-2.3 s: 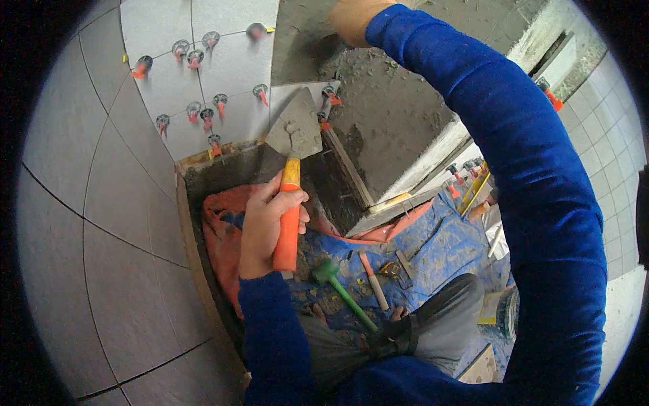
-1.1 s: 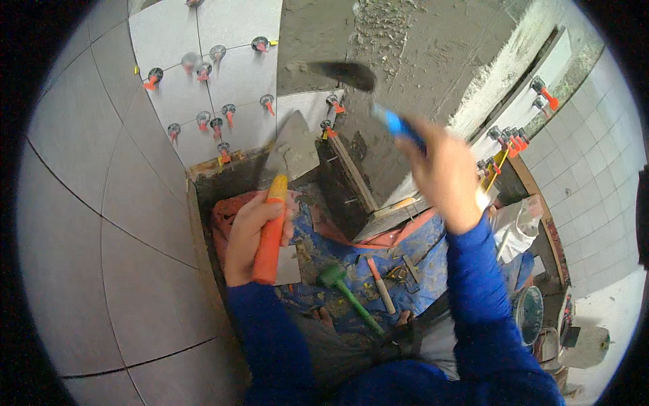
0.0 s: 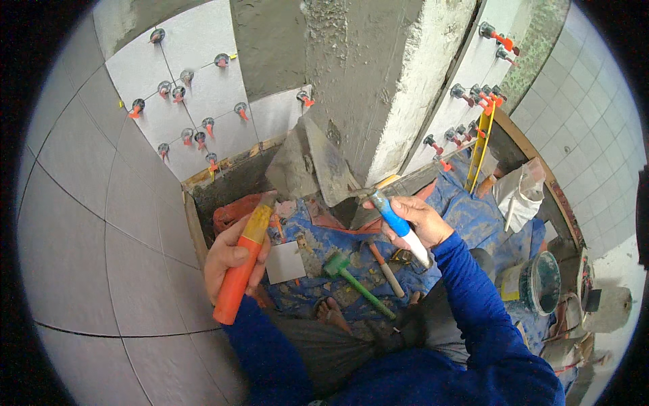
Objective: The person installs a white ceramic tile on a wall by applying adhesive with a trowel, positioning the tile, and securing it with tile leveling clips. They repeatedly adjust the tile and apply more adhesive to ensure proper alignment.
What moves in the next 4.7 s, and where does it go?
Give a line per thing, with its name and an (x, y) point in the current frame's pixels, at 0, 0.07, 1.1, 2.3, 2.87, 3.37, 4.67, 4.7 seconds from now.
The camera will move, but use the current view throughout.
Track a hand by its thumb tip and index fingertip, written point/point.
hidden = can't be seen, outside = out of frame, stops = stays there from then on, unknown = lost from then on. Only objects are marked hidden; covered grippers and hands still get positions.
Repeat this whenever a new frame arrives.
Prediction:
orange-handled pointed trowel: (261, 216) (255, 213) (270, 190) (265, 189) (260, 190) (251, 196) (227, 217) (227, 217)
blue-and-white-handled trowel: (379, 201) (379, 202) (292, 68) (283, 62) (278, 62) (302, 33) (246, 94) (246, 94)
left hand: (239, 247)/(265, 216) (235, 246)/(261, 213) (272, 198)/(278, 200) (269, 198)/(274, 198) (265, 196)/(271, 197) (253, 204)/(260, 204) (221, 222)/(228, 220) (221, 224)/(227, 220)
right hand: (396, 204)/(376, 214) (394, 209)/(377, 220) (301, 61)/(307, 55) (292, 45)/(296, 40) (286, 48)/(290, 44) (320, 42)/(330, 31) (271, 82)/(254, 87) (272, 82)/(254, 86)

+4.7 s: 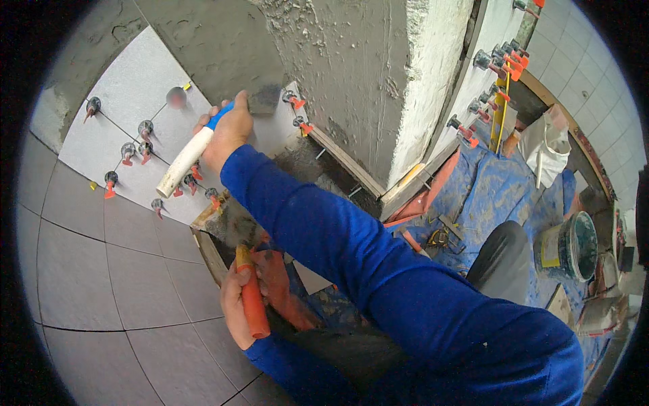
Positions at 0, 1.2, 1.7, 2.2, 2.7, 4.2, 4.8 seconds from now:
orange-handled pointed trowel: (243, 260) (245, 254) (248, 249) (250, 250) (252, 246) (262, 213) (263, 214)
blue-and-white-handled trowel: (221, 116) (225, 115) (201, 127) (266, 141) (372, 215) (350, 153) (334, 159)
left hand: (239, 272)/(245, 259) (244, 266)/(246, 253) (246, 261)/(254, 245) (248, 259)/(255, 248) (252, 269)/(255, 239) (266, 240)/(267, 201) (280, 251)/(262, 202)
right hand: (246, 92)/(227, 104) (251, 95)/(234, 103) (225, 96)/(207, 111) (256, 114)/(254, 127) (377, 230)/(368, 200) (364, 170)/(353, 139) (337, 174)/(333, 142)

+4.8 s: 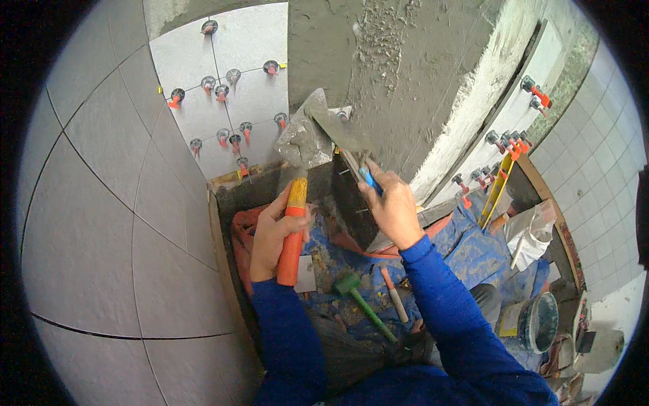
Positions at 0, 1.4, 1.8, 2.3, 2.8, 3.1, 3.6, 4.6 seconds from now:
orange-handled pointed trowel: (298, 190) (299, 198) (304, 199) (305, 198) (302, 200) (303, 198) (306, 196) (311, 195)
blue-and-white-handled trowel: (366, 174) (342, 81) (333, 78) (327, 76) (342, 73) (345, 74) (343, 76) (346, 86)
left hand: (302, 222)/(298, 182) (304, 215)/(308, 199) (311, 216)/(313, 200) (312, 214)/(313, 195) (307, 214)/(309, 196) (309, 213)/(311, 197) (312, 212)/(316, 200) (317, 212)/(321, 198)
right hand: (365, 185)/(370, 161) (357, 77)/(356, 76) (345, 79)/(342, 74) (334, 77)/(335, 72) (355, 36)/(357, 23) (334, 61)/(340, 53) (336, 73)/(343, 67) (343, 81)/(347, 74)

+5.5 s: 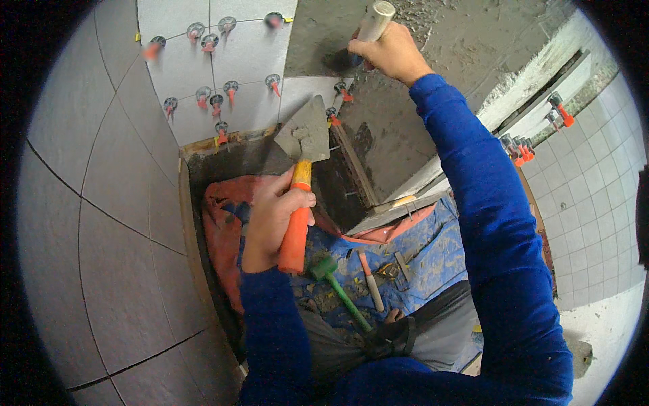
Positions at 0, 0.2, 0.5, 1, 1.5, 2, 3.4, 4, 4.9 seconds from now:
blue-and-white-handled trowel: (356, 55) (355, 41) (356, 50) (355, 43) (354, 41) (357, 40) (343, 47) (349, 48) (352, 44)
right hand: (351, 45)/(357, 42) (351, 26)/(361, 25) (348, 30)/(354, 28) (348, 32)/(356, 29) (348, 22)/(364, 20) (355, 19)/(367, 21) (333, 35)/(344, 31) (340, 35)/(354, 37) (347, 26)/(362, 29)

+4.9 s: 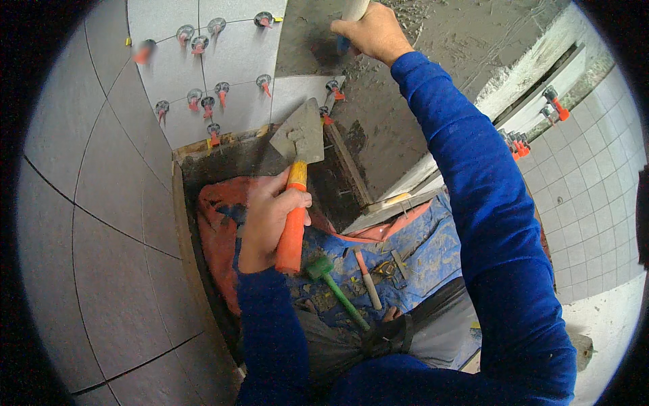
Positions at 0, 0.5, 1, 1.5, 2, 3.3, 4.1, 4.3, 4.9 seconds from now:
orange-handled pointed trowel: (298, 177) (298, 176) (297, 177) (300, 178) (300, 177) (277, 173) (257, 201) (258, 194) (263, 206)
blue-and-white-handled trowel: (343, 42) (327, 42) (333, 40) (340, 41) (341, 48) (413, 99) (423, 212) (437, 199) (437, 208)
left hand: (305, 195)/(310, 176) (305, 195)/(310, 178) (307, 194)/(309, 176) (308, 195)/(311, 173) (308, 196)/(312, 178) (274, 188)/(287, 182) (222, 222)/(272, 191) (233, 228)/(266, 191) (225, 253)/(279, 211)
right hand: (337, 25)/(353, 27) (315, 39)/(334, 34) (331, 20)/(348, 21) (342, 22)/(355, 26) (333, 34)/(350, 34) (440, 128)/(444, 110) (446, 242)/(450, 228) (466, 229)/(464, 215) (475, 222)/(466, 224)

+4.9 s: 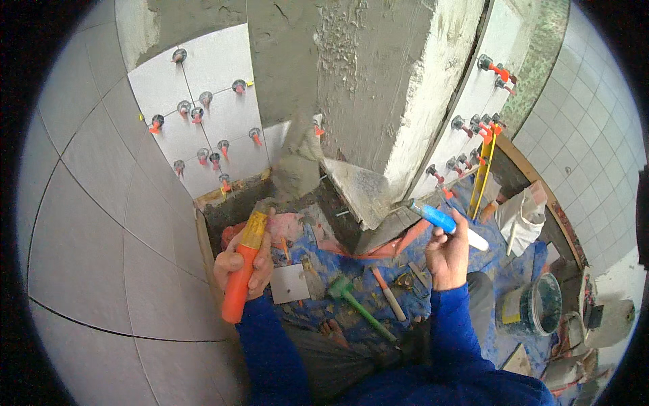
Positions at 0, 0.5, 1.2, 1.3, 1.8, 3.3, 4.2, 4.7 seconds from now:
orange-handled pointed trowel: (256, 224) (257, 215) (258, 211) (252, 207) (254, 207) (282, 206) stops
blue-and-white-handled trowel: (417, 207) (381, 208) (366, 125) (349, 123) (324, 125) (299, 72) (298, 73) (294, 84)
left hand: (231, 259)/(269, 228) (248, 250)/(265, 211) (256, 240)/(267, 212) (252, 225)/(260, 206) (253, 223)/(261, 201) (284, 220)/(295, 208) stops
right hand: (456, 210)/(450, 215) (419, 244)/(430, 224) (393, 174)/(401, 156) (369, 160)/(369, 144) (337, 141)/(334, 128) (293, 55)/(304, 54) (290, 58)/(302, 53) (286, 78)/(295, 68)

